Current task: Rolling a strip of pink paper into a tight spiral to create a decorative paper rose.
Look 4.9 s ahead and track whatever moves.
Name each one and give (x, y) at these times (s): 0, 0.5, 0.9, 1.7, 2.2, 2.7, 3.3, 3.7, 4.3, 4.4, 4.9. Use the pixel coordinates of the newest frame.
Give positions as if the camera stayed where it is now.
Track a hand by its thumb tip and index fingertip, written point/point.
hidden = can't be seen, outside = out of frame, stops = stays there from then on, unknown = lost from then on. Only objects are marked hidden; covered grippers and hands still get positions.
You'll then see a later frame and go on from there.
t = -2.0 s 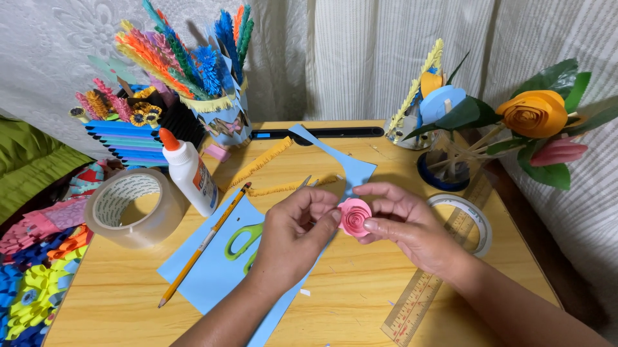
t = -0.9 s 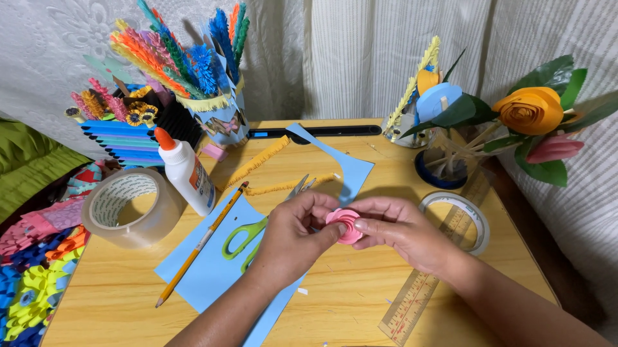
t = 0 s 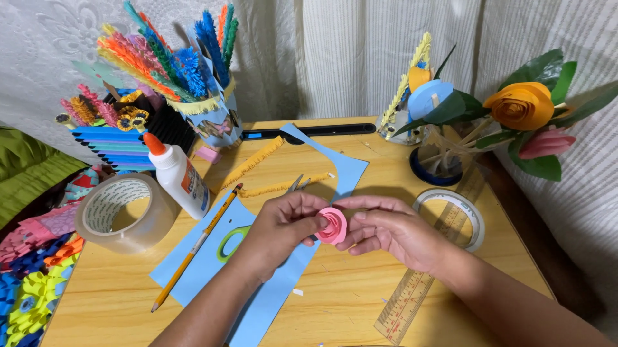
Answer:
pink rolled paper rose: (331, 226) (332, 223) (337, 222) (338, 221) (339, 226) (343, 222) (350, 220) (351, 214) stops
left hand: (326, 223)/(329, 206) (328, 220)/(330, 205) (333, 223)/(336, 212) (340, 225)/(339, 214) (340, 225)/(342, 218) (341, 226)/(345, 215) (348, 231)/(352, 212) (331, 209)/(328, 189) (335, 209)/(331, 199) (337, 214)/(334, 203) (341, 226)/(341, 206)
right hand: (359, 215)/(336, 203) (350, 224)/(334, 207) (355, 216)/(341, 204) (350, 230)/(341, 201) (346, 235)/(333, 212) (346, 237)/(335, 216) (351, 228)/(341, 215) (351, 226)/(343, 204) (349, 229)/(344, 203) (348, 228)/(344, 204) (355, 220)/(346, 193)

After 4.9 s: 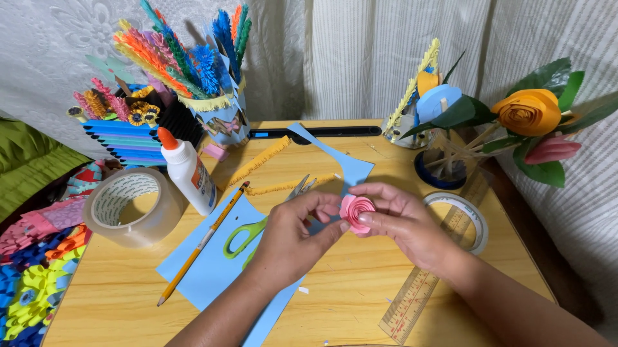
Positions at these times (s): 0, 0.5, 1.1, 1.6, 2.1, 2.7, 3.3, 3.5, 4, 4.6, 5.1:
pink rolled paper rose: (357, 214) (362, 215) (361, 217) (362, 219) (352, 215) (346, 233) (341, 236) stops
left hand: (347, 226)/(347, 206) (338, 214)/(335, 205) (339, 216)/(335, 206) (339, 213)/(335, 204) (359, 231)/(355, 207) (335, 230)/(331, 213) (319, 231)/(328, 224) (317, 229)/(324, 223) (335, 243)/(333, 220) (318, 247)/(325, 220) (324, 253)/(327, 219)
right hand: (360, 220)/(351, 194) (364, 212)/(349, 187) (363, 214)/(349, 185) (362, 226)/(371, 181) (364, 226)/(358, 200) (359, 226)/(353, 206) (369, 232)/(353, 216) (372, 225)/(352, 203) (349, 244)/(337, 226) (367, 238)/(348, 219) (357, 234)/(352, 231)

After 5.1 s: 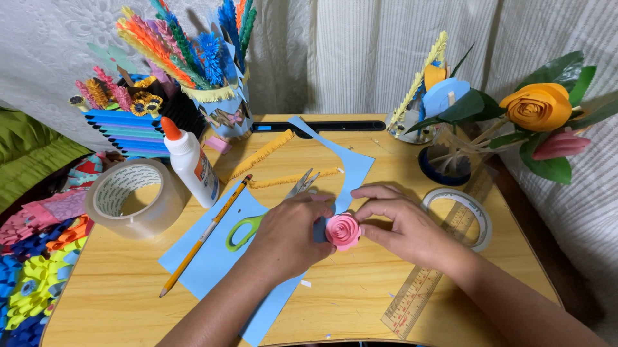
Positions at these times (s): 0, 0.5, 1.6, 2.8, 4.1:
pink rolled paper rose: (343, 231) (344, 232) (348, 221) (342, 222) (357, 225)
left hand: (328, 248)/(332, 214) (328, 248)/(331, 214) (342, 217)/(339, 198) (348, 221)/(348, 200) (332, 210)/(331, 199)
right hand: (361, 229)/(356, 226) (359, 227)/(358, 237) (367, 208)/(358, 225) (358, 207)/(349, 210) (362, 206)/(352, 195)

